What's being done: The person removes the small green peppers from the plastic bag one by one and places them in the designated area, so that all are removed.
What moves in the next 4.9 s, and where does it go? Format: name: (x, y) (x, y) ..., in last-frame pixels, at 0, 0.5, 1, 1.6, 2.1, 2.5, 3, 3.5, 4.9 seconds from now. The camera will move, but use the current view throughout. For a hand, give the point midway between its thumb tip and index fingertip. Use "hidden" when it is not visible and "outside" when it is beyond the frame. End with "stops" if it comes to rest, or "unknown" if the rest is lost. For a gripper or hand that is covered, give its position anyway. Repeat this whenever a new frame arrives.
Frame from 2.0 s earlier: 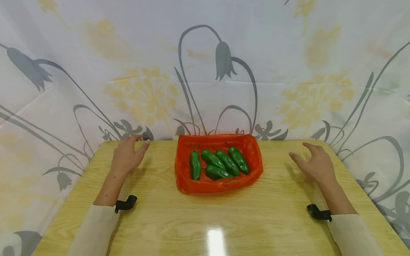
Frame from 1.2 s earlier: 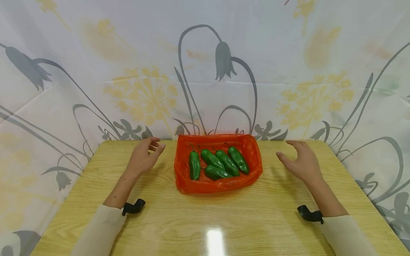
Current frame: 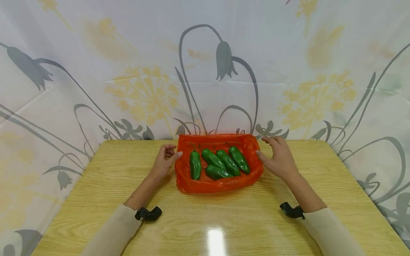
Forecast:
small green pepper: (240, 159) (240, 159) (240, 159) (237, 157) (237, 156) (237, 156) (235, 154) (245, 150) (271, 156)
right hand: (261, 146) (250, 147) (241, 147) (237, 150) (237, 153) (237, 153) (237, 152) (245, 146) (271, 149)

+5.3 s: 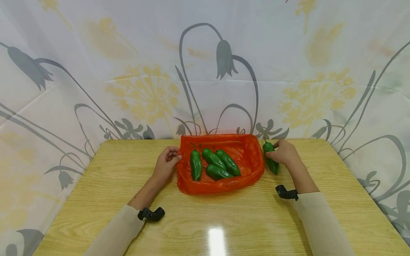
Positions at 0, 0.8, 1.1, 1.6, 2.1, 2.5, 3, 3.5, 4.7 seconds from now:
small green pepper: (229, 163) (229, 163) (229, 163) (229, 163) (229, 163) (229, 163) (227, 160) (227, 160) (233, 153)
right hand: (272, 151) (272, 150) (272, 145) (267, 140) (250, 144) (236, 152) (230, 160) (230, 161) (237, 154)

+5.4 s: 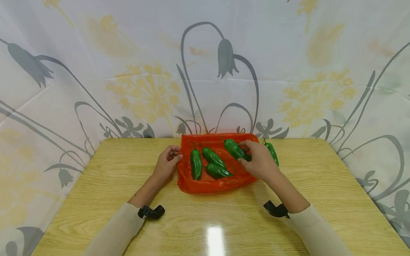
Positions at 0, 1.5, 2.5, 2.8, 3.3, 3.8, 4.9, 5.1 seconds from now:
small green pepper: (237, 151) (262, 154) (277, 149) (279, 149) (284, 151) (284, 154) stops
right hand: (240, 153) (265, 157) (280, 151) (282, 151) (287, 152) (289, 155) stops

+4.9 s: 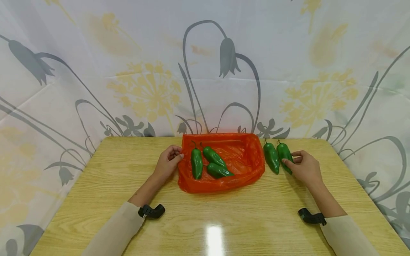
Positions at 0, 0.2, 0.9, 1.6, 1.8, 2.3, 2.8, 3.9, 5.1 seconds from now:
right hand: (288, 157) (288, 157) (290, 153) (281, 151) (274, 152) (259, 156) (244, 160) (227, 164) (223, 172)

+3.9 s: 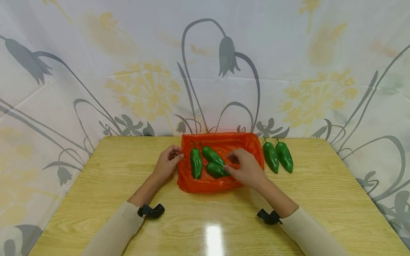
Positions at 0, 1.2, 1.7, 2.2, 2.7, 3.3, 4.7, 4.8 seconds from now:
small green pepper: (218, 170) (217, 171) (219, 171) (223, 168) (231, 159) (247, 150) (281, 144) (283, 144)
right hand: (227, 163) (222, 172) (224, 172) (228, 168) (236, 159) (251, 152) (283, 142) (285, 143)

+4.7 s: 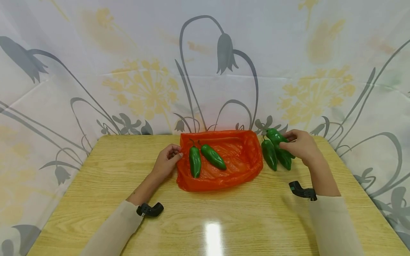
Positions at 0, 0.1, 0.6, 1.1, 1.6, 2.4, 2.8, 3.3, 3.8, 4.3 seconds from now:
small green pepper: (279, 142) (281, 142) (289, 146) (296, 150) (298, 151) stops
right hand: (282, 140) (283, 140) (292, 142) (300, 145) (301, 147) (301, 148) (300, 149) (302, 147) (302, 141) (293, 137)

